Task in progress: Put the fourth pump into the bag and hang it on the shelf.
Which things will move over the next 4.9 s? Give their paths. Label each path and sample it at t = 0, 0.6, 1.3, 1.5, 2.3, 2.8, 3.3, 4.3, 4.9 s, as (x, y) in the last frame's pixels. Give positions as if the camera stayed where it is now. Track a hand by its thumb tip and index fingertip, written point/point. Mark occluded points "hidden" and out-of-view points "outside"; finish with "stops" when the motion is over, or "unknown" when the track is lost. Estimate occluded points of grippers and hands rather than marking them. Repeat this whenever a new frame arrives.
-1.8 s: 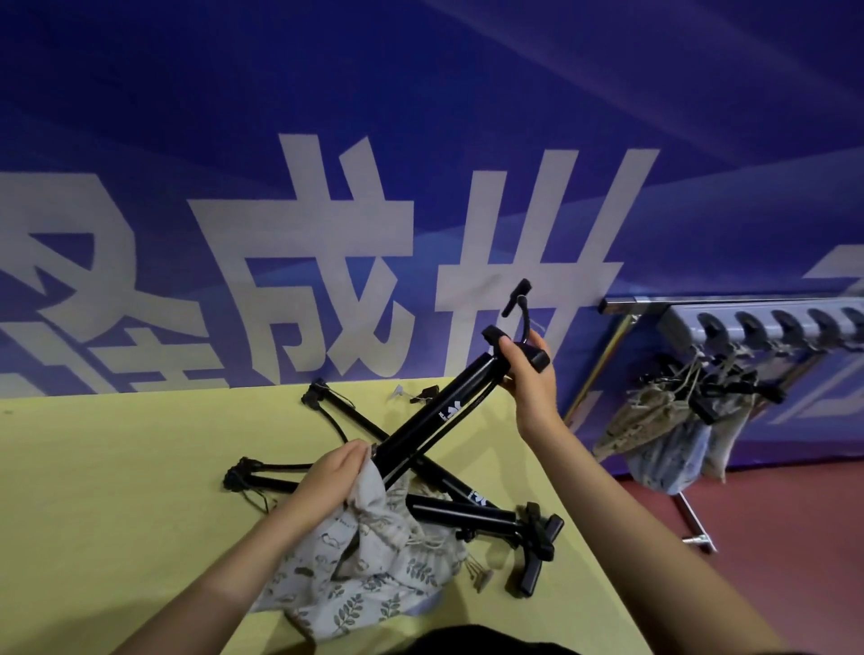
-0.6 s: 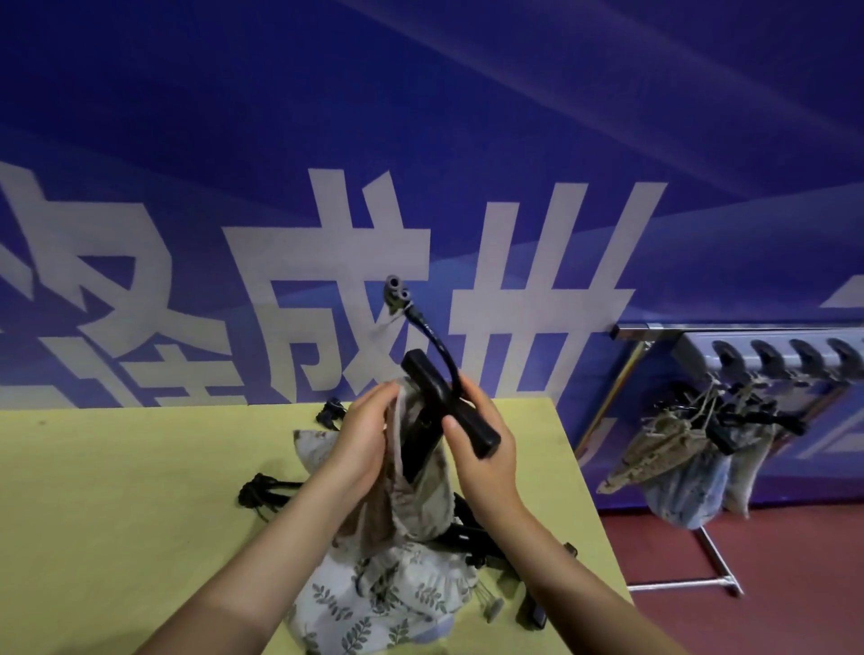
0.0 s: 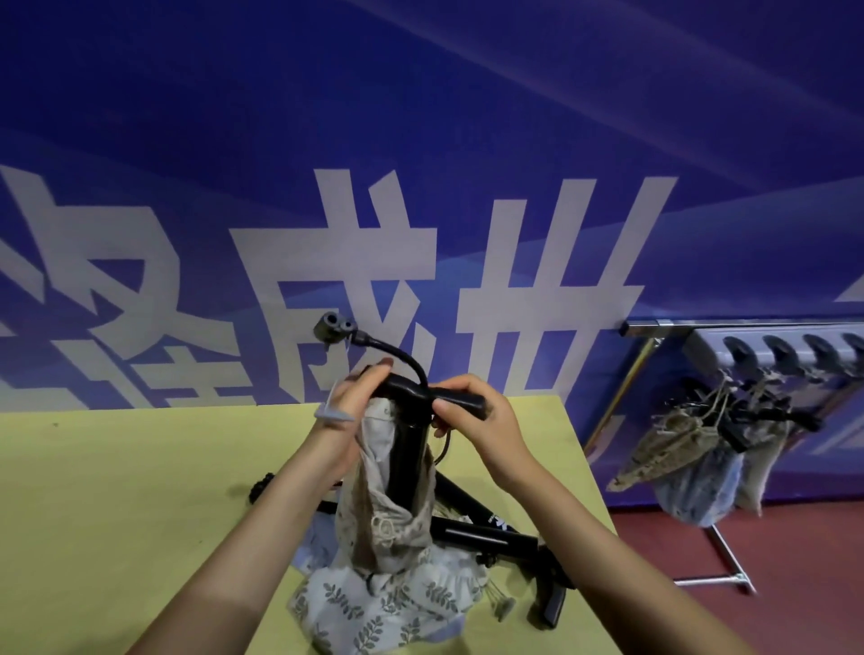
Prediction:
black hand pump with white logo: (408, 448) (373, 447) (350, 421) (341, 410) (365, 411) (364, 391) (384, 387) (401, 430) (414, 422)
cream drawstring bag with small brown print: (383, 506) (375, 508) (349, 472) (361, 464) (364, 473) (376, 455) (375, 457) (387, 504) (381, 503)
left hand: (394, 362)/(400, 378) (338, 383)/(351, 392) (319, 364)/(321, 367) (297, 349)/(306, 365) (336, 351)/(344, 364) (329, 337)/(327, 357) (360, 354)/(365, 363) (371, 419)/(369, 413) (329, 400)/(335, 410)
right hand: (433, 403)/(432, 397) (388, 485)/(415, 481) (405, 406)/(403, 432) (435, 389)/(425, 407) (433, 407)/(410, 428) (429, 408)/(430, 413) (440, 337)/(455, 352) (408, 392)/(430, 400) (430, 382)/(444, 390)

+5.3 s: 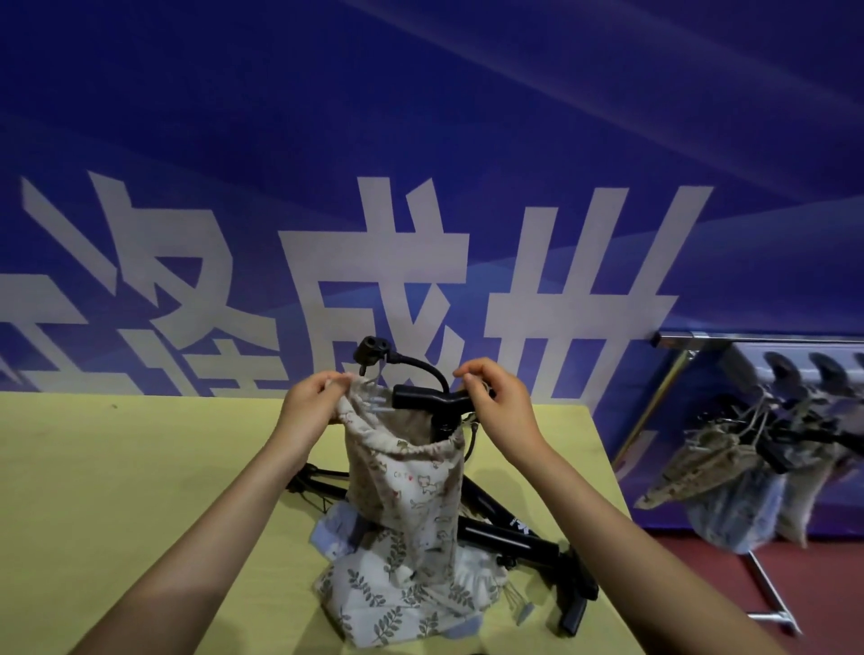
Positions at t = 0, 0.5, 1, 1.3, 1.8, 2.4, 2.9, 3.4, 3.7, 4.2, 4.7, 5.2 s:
black hand pump with white logo: (443, 419) (441, 411) (436, 407) (430, 410) (432, 399) (429, 425) (481, 462) (686, 453) outside outside outside outside
cream drawstring bag with small brown print: (408, 479) (405, 477) (407, 473) (402, 471) (413, 469) (424, 496) (441, 516) (599, 526) outside outside outside outside
left hand: (347, 375)/(360, 384) (345, 368)/(354, 372) (337, 333)/(363, 334) (333, 342)/(355, 329) (379, 368)/(397, 342) (410, 364)/(434, 349) (454, 387)/(465, 377) (632, 408)/(639, 431) (825, 364)/(825, 395) outside outside outside
right hand: (471, 374)/(455, 374) (468, 371)/(451, 371) (462, 375)/(445, 373) (456, 376)/(439, 373) (445, 342)/(428, 321) (419, 363)/(420, 328) (473, 385)/(456, 362) (647, 388)/(623, 355) (850, 375)/(835, 358) outside outside outside

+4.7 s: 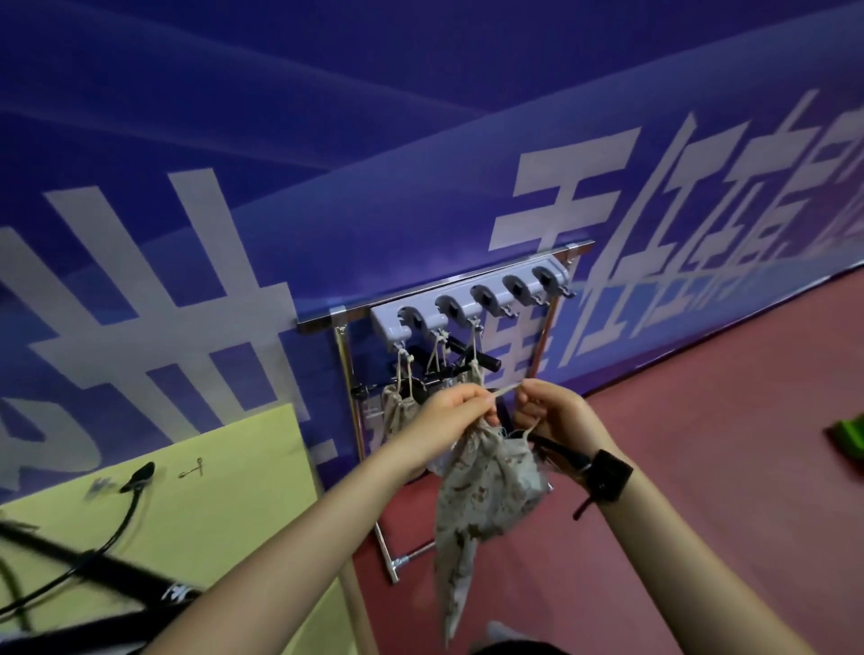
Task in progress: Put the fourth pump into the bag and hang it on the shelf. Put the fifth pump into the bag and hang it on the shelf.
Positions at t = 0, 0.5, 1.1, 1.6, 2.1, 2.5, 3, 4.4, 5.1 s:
black hand pump with white logo: (520, 435) (551, 362) (527, 354) (533, 340) (533, 336) (521, 341) (501, 345) (506, 361) (506, 361)
cream drawstring bag with small brown print: (482, 493) (516, 410) (520, 384) (501, 377) (511, 366) (510, 373) (496, 393) (494, 382) (494, 382)
black hand pump with hose: (74, 636) (74, 636) (74, 636) (74, 636) (74, 636) (74, 636) (74, 636) (74, 636) (93, 635)
left hand: (490, 399)/(499, 417) (529, 327)/(538, 335) (509, 307)/(516, 312) (511, 318)/(513, 319) (518, 307)/(527, 299) (520, 307)/(523, 315) (511, 317)/(518, 322) (293, 449)/(312, 446) outside
right hand: (517, 382)/(526, 399) (549, 322)/(548, 333) (537, 309)/(535, 311) (513, 300)/(513, 305) (530, 290)/(517, 292) (530, 299)/(526, 306) (518, 313)/(518, 317) (356, 397)/(358, 409) (145, 640)/(150, 612)

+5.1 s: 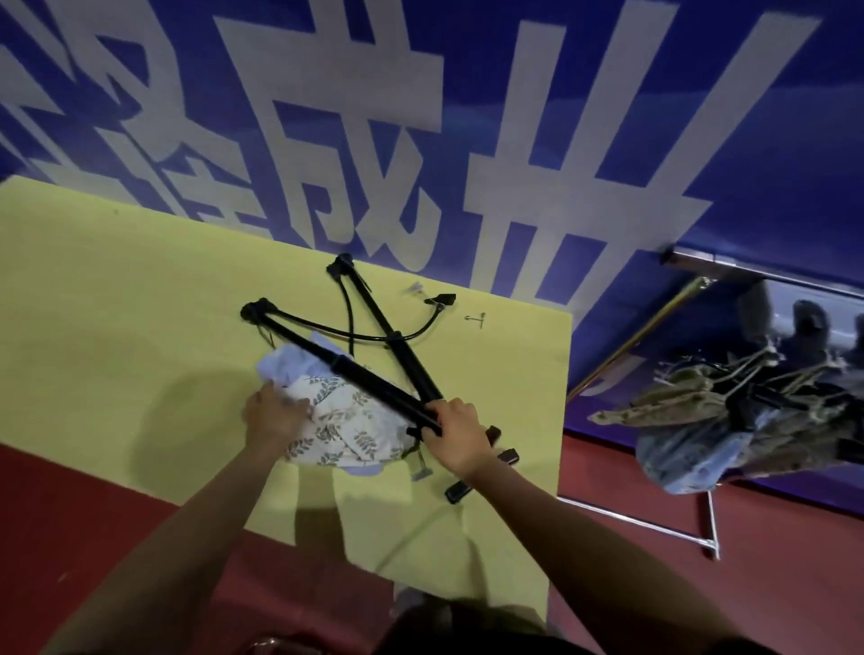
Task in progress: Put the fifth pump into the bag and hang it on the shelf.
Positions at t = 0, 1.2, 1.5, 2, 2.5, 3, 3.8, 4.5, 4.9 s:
white leaf-print drawstring bag: (344, 421) (431, 362) (400, 346) (315, 364) (334, 369) (337, 351) (308, 288) (318, 277) (356, 286)
left hand: (307, 405)/(276, 393) (346, 323)/(341, 326) (342, 310)/(342, 320) (338, 333)/(340, 347) (378, 355)/(385, 360) (392, 339)/(391, 325) (326, 237)/(349, 242) (316, 245)/(334, 255) (365, 260)/(383, 289)
right hand: (427, 427)/(429, 408) (473, 324)/(456, 338) (472, 298)/(449, 308) (368, 389)/(360, 399) (397, 381)/(390, 402) (404, 368)/(414, 385) (430, 349)/(428, 353) (425, 327)/(404, 324) (480, 329)/(478, 339)

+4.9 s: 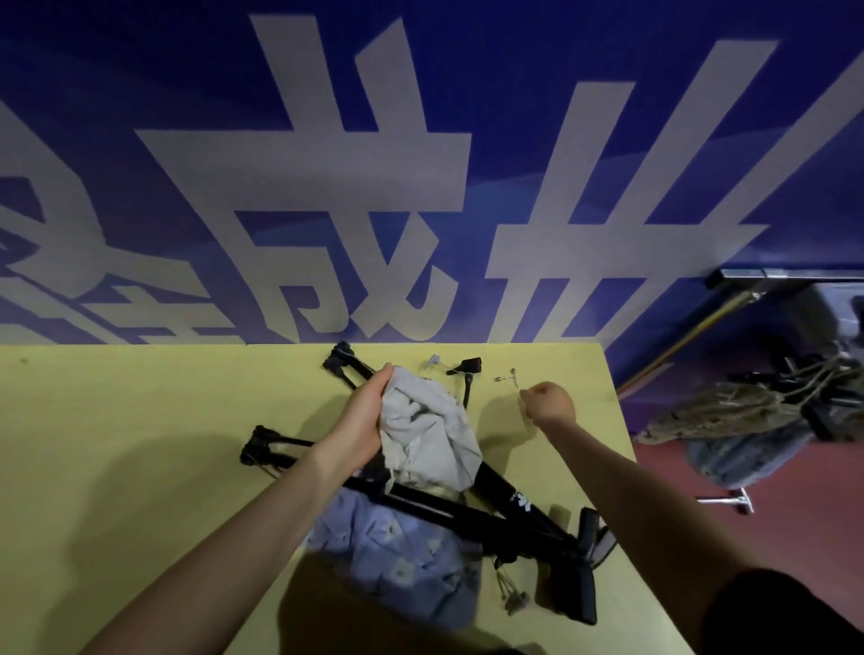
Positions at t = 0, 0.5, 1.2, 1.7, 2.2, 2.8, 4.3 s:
white leaf-print drawstring bag: (427, 432) (448, 395) (410, 603) outside outside hidden hidden
black hand pump with hose: (429, 508) (429, 508) (429, 508) (429, 508) (429, 508) (429, 508) (409, 435)
small metal inflation needle: (514, 377) (515, 377) (417, 455) hidden hidden hidden hidden
left hand: (393, 365)/(419, 389) (409, 368)/(428, 383) (389, 412)/(429, 426) (207, 566)/(264, 565) (200, 544)/(258, 517) (161, 442)/(182, 438) (253, 409)/(251, 389)
right hand: (523, 393)/(523, 404) (527, 388)/(528, 391) (426, 461)/(426, 483) (350, 546)/(365, 553) (363, 576)/(378, 575) (397, 478)/(390, 489) (437, 474)/(453, 491)

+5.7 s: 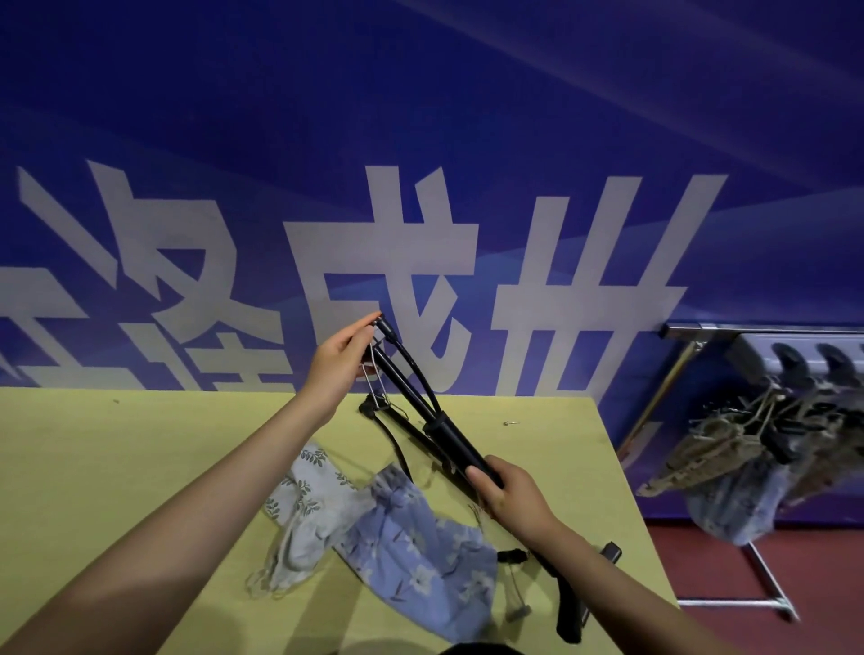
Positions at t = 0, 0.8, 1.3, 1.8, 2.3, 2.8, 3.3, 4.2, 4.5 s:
black hand pump with hose: (456, 446) (452, 448) (445, 454) (425, 460) (375, 430) (376, 443) (389, 459) (408, 413) (385, 408)
left hand: (370, 324)/(382, 307) (404, 370)/(415, 348) (392, 385)/(418, 389) (385, 364)/(395, 376) (306, 340)/(327, 349) (324, 349)/(336, 365) (346, 369)/(346, 383) (350, 361)/(349, 376) (381, 392)/(382, 392)
right hand: (466, 468)/(478, 488) (443, 442)/(451, 461) (435, 418)/(429, 441) (437, 426)/(450, 422) (446, 428)/(452, 456) (463, 438)/(455, 464) (465, 442)/(449, 464) (475, 466)/(479, 457) (463, 449)/(479, 414)

